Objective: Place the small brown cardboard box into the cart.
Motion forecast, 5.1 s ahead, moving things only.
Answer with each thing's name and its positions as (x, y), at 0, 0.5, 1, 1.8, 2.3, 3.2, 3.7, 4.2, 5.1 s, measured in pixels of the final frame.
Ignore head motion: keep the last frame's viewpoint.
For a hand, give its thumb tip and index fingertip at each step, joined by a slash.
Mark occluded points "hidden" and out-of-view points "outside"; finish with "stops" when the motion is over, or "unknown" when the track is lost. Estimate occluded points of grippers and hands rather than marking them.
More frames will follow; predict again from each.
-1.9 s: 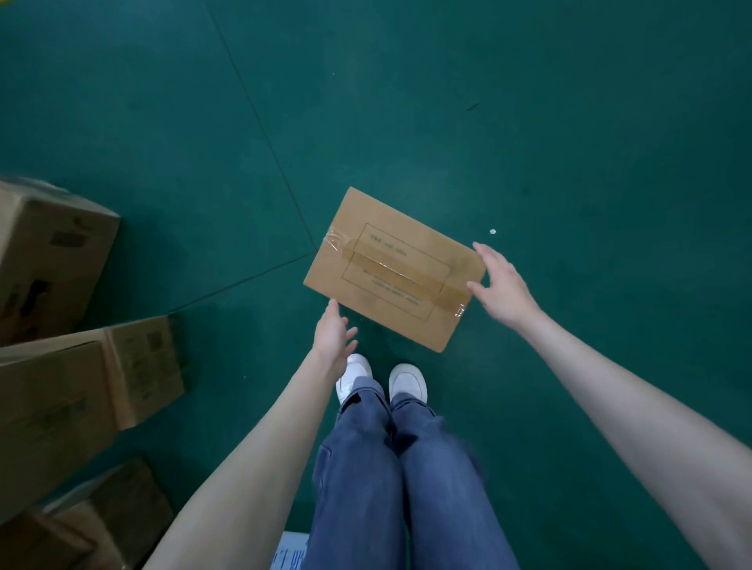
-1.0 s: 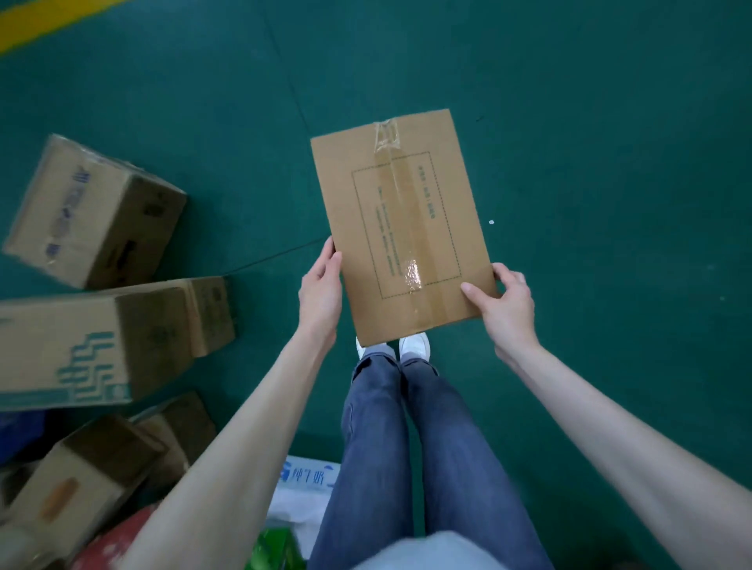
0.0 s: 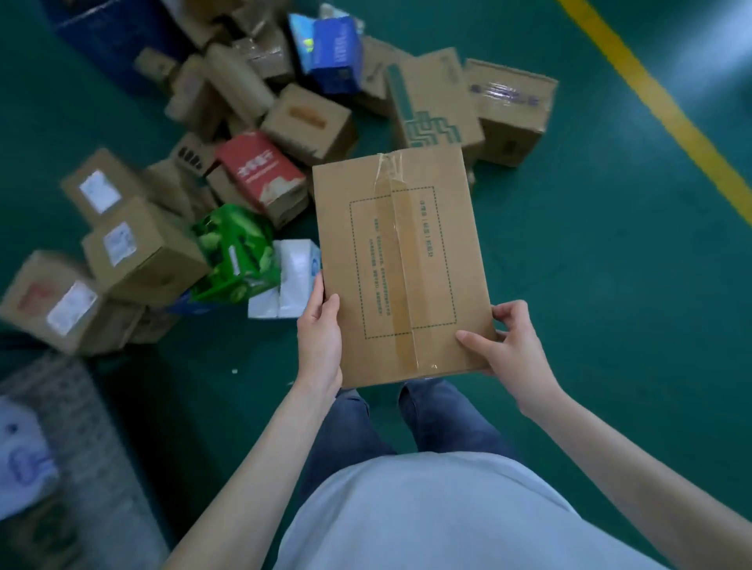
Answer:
small brown taped cardboard box: (402, 266) (126, 398) outside outside outside outside outside outside outside
left hand: (333, 298)/(321, 271) (69, 481)/(52, 460) outside outside outside outside outside outside outside
right hand: (458, 332)/(487, 318) (185, 431)/(201, 400) outside outside outside outside outside outside outside

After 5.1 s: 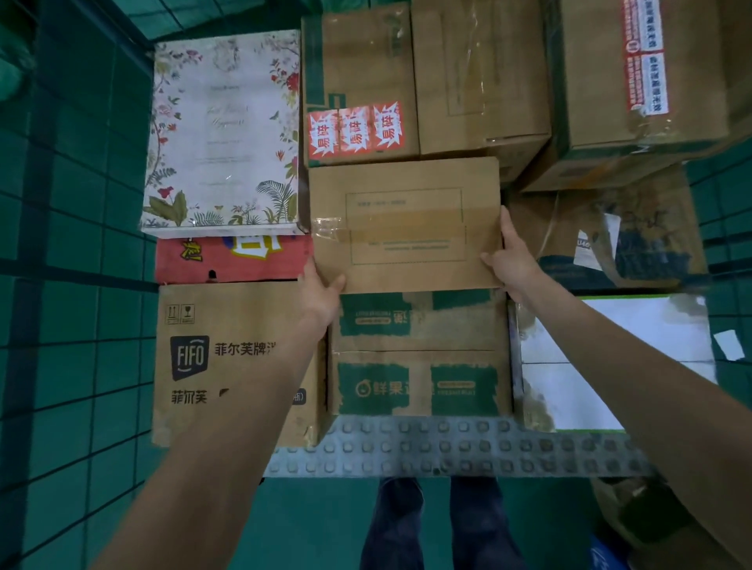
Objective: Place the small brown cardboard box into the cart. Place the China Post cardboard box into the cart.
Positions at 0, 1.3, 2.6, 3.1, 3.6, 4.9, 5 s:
left hand: (342, 276)/(313, 254) (386, 418)/(409, 426) outside outside outside outside outside
right hand: (485, 255)/(501, 207) (536, 468)/(538, 462) outside outside outside outside outside

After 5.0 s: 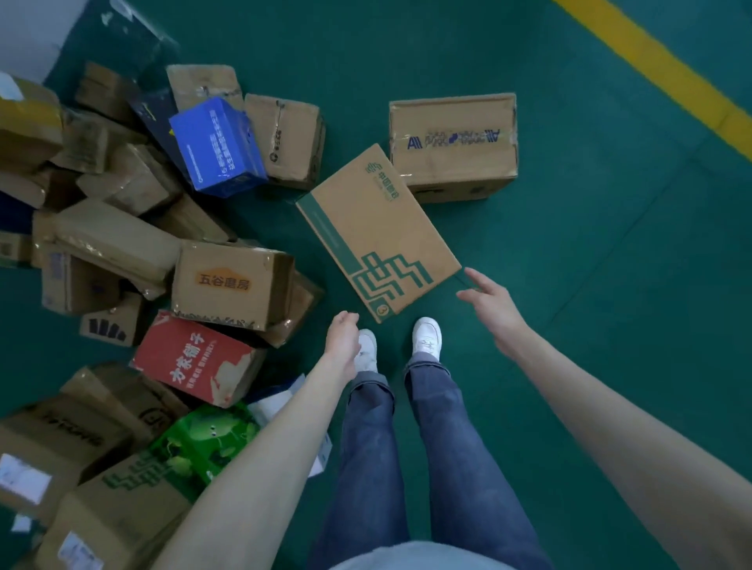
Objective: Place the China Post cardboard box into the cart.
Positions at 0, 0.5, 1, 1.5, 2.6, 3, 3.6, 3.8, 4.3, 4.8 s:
China Post cardboard box with green print: (378, 233) (374, 235) (361, 275) (270, 360) outside outside outside outside outside outside
left hand: (353, 318)/(347, 313) (368, 301)/(358, 295) (328, 324)/(313, 309) (252, 462)/(219, 434) outside outside outside outside outside outside
right hand: (460, 293)/(465, 268) (431, 277)/(454, 248) (396, 328)/(417, 295) (343, 389)/(364, 338) outside outside outside outside outside outside

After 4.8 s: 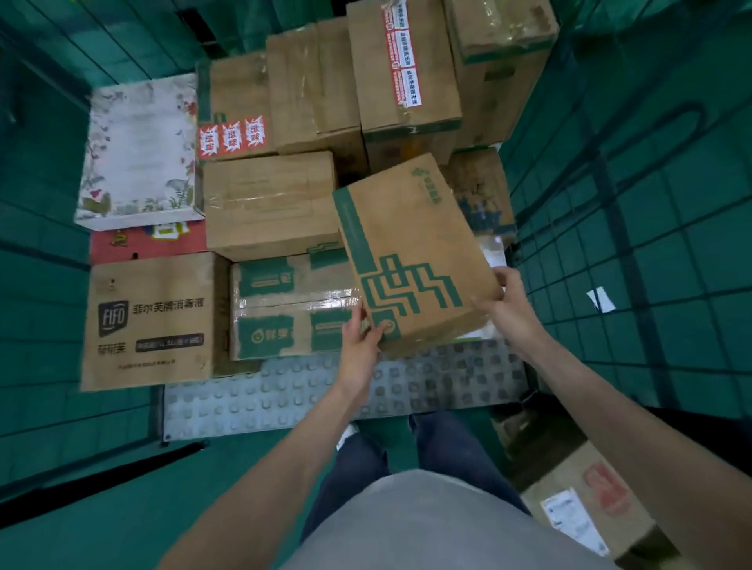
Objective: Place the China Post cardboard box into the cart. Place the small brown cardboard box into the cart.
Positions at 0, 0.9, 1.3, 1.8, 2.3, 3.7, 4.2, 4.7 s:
China Post cardboard box with green print: (416, 253) (424, 276) (417, 245) (411, 188) (416, 202) (409, 171) stops
left hand: (379, 325)/(366, 297) (404, 188)/(383, 169) (350, 188)/(337, 190) (336, 219)/(331, 224) (344, 222)/(330, 200) (372, 356)/(388, 362) (437, 489)/(445, 509) outside
right hand: (470, 299)/(486, 275) (513, 277)/(510, 285) (503, 222)/(505, 224) (476, 204)/(483, 171) (463, 210)/(472, 181) (469, 409)/(463, 403) outside outside

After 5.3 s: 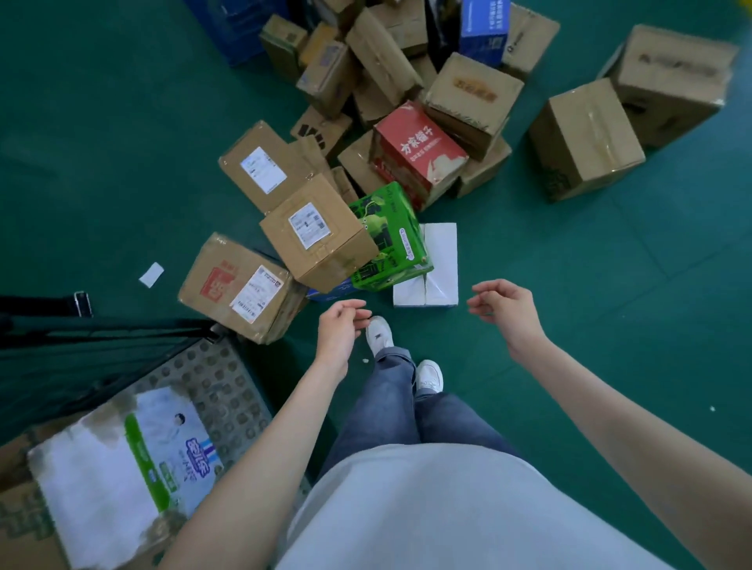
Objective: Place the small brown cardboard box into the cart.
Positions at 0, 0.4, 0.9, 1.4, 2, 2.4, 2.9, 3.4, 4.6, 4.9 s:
small brown cardboard box with wrinkled tape: (587, 137) (587, 137) (587, 137) (587, 137) (587, 137) (587, 137) (587, 137) (588, 136) (703, 35) (662, 106)
left hand: (347, 312)/(364, 306) (313, 263)/(330, 257) (381, 203)/(397, 199) (535, 185)/(550, 188) (616, 102)/(625, 110) (602, 48)/(600, 55) (581, 122)/(565, 119) (584, 132)/(566, 134) (715, 31)/(705, 17) (698, 137)/(682, 121)
right hand: (487, 302)/(475, 294) (458, 250)/(445, 241) (524, 212)/(513, 200) (723, 177)/(714, 163) outside outside (666, 117)/(670, 109) (635, 140)/(637, 136) outside outside/(723, 30)

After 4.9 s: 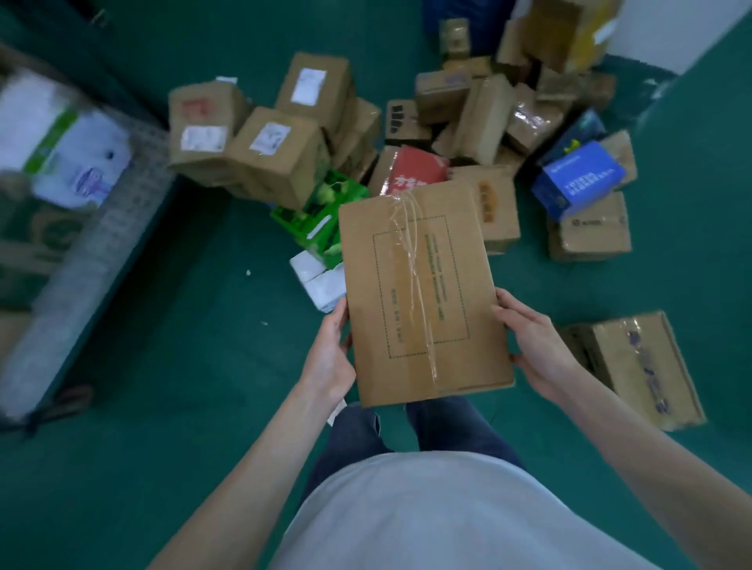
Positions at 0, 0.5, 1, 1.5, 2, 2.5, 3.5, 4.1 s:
small brown cardboard box with wrinkled tape: (424, 291) (201, 360) (46, 357) outside outside outside outside outside
left hand: (349, 300)/(365, 287) (118, 423)/(121, 398) outside outside outside outside outside outside
right hand: (494, 307)/(491, 285) (232, 361)/(215, 343) (60, 338)/(48, 322) outside outside outside outside outside

